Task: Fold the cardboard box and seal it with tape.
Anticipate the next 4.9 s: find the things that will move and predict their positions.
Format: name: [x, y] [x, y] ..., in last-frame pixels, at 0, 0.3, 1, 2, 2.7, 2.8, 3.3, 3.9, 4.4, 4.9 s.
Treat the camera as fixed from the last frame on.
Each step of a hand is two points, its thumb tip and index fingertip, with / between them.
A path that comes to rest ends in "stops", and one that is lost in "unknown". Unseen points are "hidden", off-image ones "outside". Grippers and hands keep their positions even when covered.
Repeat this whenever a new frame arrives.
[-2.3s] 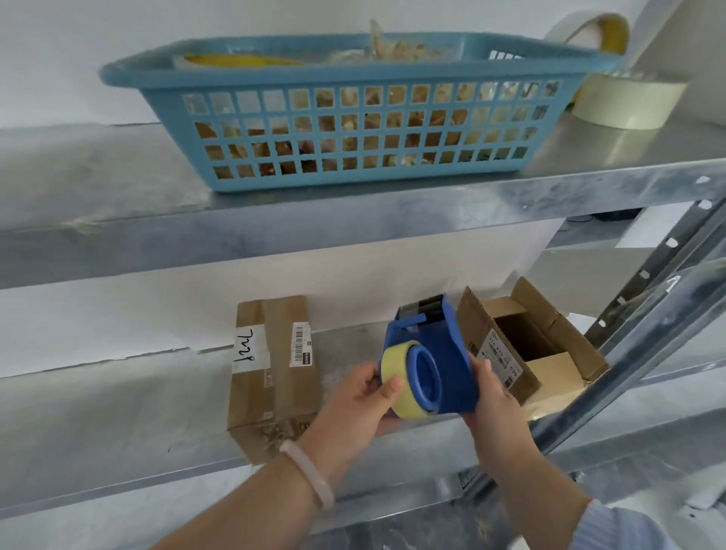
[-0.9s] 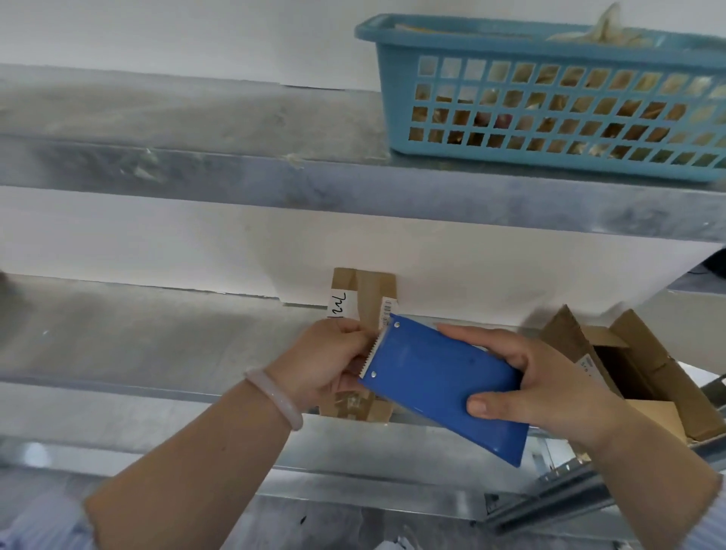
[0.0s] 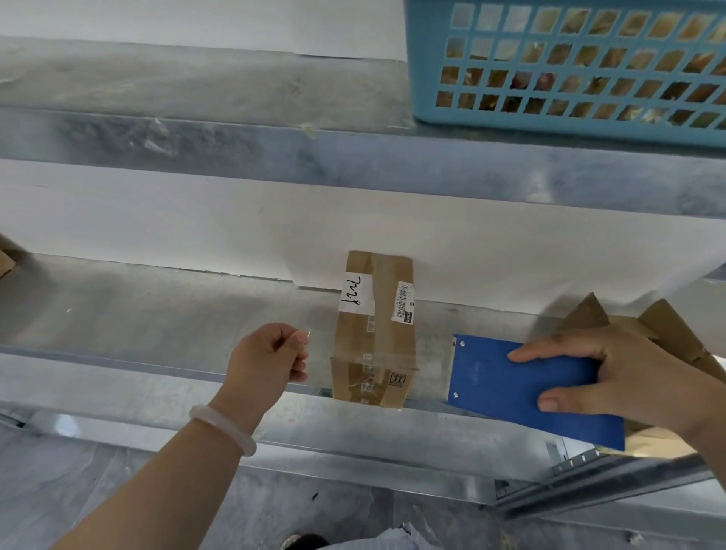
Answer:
blue tape dispenser: [533, 389] [523, 381] [484, 370] [459, 389] [513, 325] [506, 337] [483, 349] stops
left hand: [298, 331]/[305, 341] [299, 345]/[308, 353] [314, 328]/[291, 301] [408, 347]/[415, 305] [391, 336]/[409, 299] [379, 330]/[405, 302] [332, 317]/[332, 293] [339, 326]/[340, 304] [342, 329]/[341, 305] [363, 346]/[337, 300]
right hand: [549, 411]/[515, 357] [533, 407]/[500, 356] [484, 396]/[459, 352] [434, 393]/[426, 356] [519, 376]/[488, 323] [505, 386]/[481, 338] [458, 393]/[464, 354] [412, 332]/[395, 331] [401, 341]/[396, 329] [378, 350]/[398, 317]

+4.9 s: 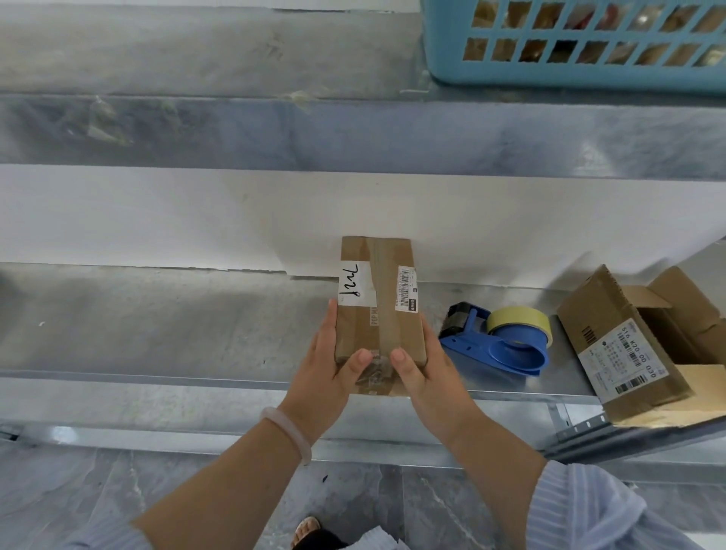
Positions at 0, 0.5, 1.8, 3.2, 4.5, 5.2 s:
blue tape dispenser: [498, 339] [498, 339] [498, 339] [501, 338] [591, 333] [603, 322]
cardboard box with handwritten number label: [378, 315] [378, 314] [357, 333] [385, 318] stops
left hand: [372, 344]/[338, 293] [365, 329]/[364, 306] [305, 310]/[288, 287] [387, 339]/[370, 289] [534, 342]/[543, 333] [485, 324]/[503, 318]
right hand: [388, 345]/[404, 306] [392, 330]/[401, 306] [409, 319]/[415, 287] [528, 360]/[547, 310] [598, 345]/[569, 333] [609, 327]/[569, 285]

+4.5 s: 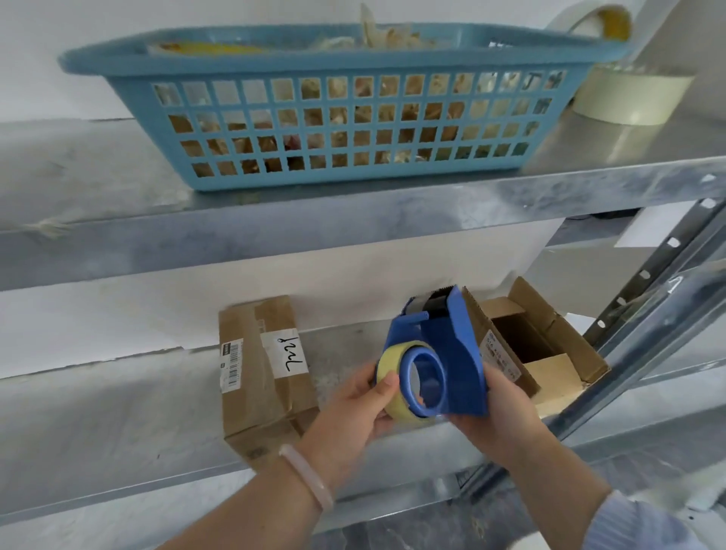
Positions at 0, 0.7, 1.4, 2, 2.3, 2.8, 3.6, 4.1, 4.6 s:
blue tape dispenser: [433, 357] [405, 354] [340, 423] [395, 396] [392, 401] [368, 405] [378, 418] [378, 421] [389, 362]
left hand: [395, 375]/[408, 363] [351, 368]/[369, 358] [269, 381]/[278, 402] [178, 418]/[189, 425] [201, 427]/[211, 430] [218, 422]/[226, 416] [287, 384]/[304, 349] [289, 385]/[300, 346] [282, 377]/[285, 338]
right hand: [461, 361]/[442, 355] [432, 353]/[406, 320] [359, 446]/[329, 373] [416, 404]/[376, 344] [405, 406]/[371, 354] [376, 415]/[352, 365] [386, 426]/[363, 377] [360, 428]/[346, 376] [379, 372]/[374, 326]

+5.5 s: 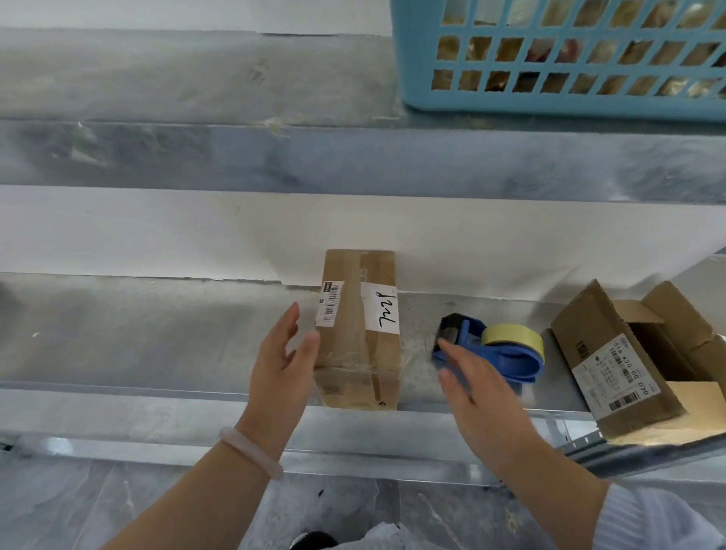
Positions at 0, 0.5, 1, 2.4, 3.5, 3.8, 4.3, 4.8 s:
cardboard box with handwritten number label: [358, 328] [360, 325] [358, 324] [354, 361] [358, 343] [357, 346] [372, 358] [203, 354]
left hand: [315, 328]/[298, 303] [321, 335]/[328, 315] [360, 352]/[336, 309] [297, 333]/[263, 302] [331, 330]/[307, 289] [306, 329]/[292, 295] [328, 392]/[301, 303] [175, 405]/[105, 343]
right hand: [435, 367]/[436, 336] [398, 335]/[385, 328] [371, 348]/[382, 316] [434, 315]/[410, 334] [383, 325]/[409, 284] [398, 329]/[423, 290] [420, 338]/[444, 297] [300, 320]/[310, 272]

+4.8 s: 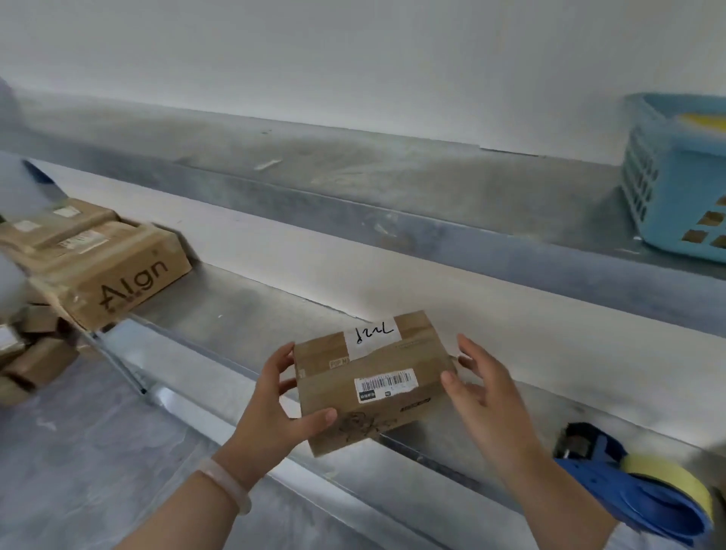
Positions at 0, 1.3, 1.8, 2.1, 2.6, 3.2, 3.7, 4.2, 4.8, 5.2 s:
cardboard box with handwritten number label: [371, 378] [107, 253] [103, 253] [92, 246] [78, 249] hidden hidden hidden hidden hidden
small cardboard box with printed label: outside outside outside outside outside outside outside outside outside [687, 473]
left hand: [339, 411]/[300, 344] [117, 277]/[66, 273] [106, 314]/[133, 282] [105, 298]/[129, 275] [157, 285]/[186, 259] [420, 511]/[476, 455] outside outside outside [635, 429]/[631, 374]
right hand: [444, 374]/[460, 335] [152, 277]/[160, 251] [155, 274]/[172, 251] [145, 282]/[168, 260] [164, 297]/[208, 285] outside outside outside outside outside

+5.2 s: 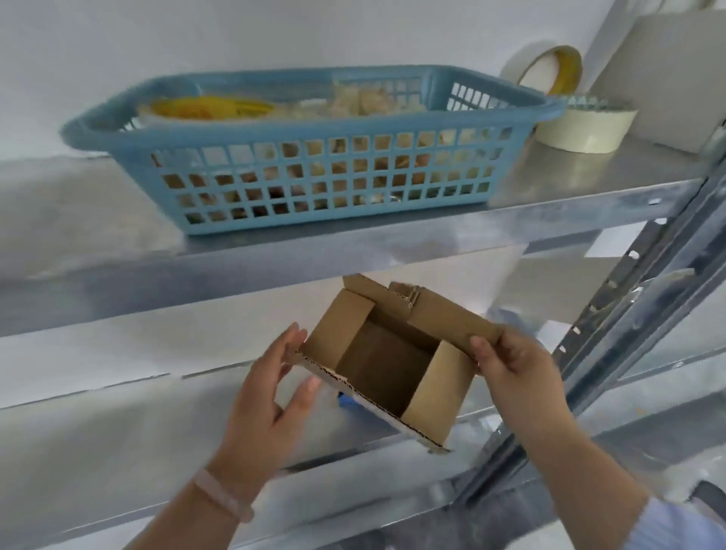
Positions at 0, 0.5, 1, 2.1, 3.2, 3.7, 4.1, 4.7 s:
blue tape dispenser: [347, 401] [347, 401] [347, 401] [347, 401] [375, 374] [378, 345] [347, 342] [336, 348]
small cardboard box with printed label: [391, 361] [249, 428] [246, 424] [259, 421] [276, 402] [256, 401] stops
left hand: [314, 370]/[301, 325] [164, 477]/[148, 448] [179, 465]/[173, 436] [227, 417]/[238, 387] [253, 395]/[251, 390] [389, 355]/[400, 376] [329, 365]/[348, 369] [305, 378]/[317, 386]
right hand: [474, 334]/[472, 343] [283, 390]/[292, 374] [256, 446]/[269, 402] [286, 414]/[282, 381] [397, 384]/[400, 353] [395, 395]/[403, 345] [441, 339]/[431, 308] [363, 339]/[345, 341]

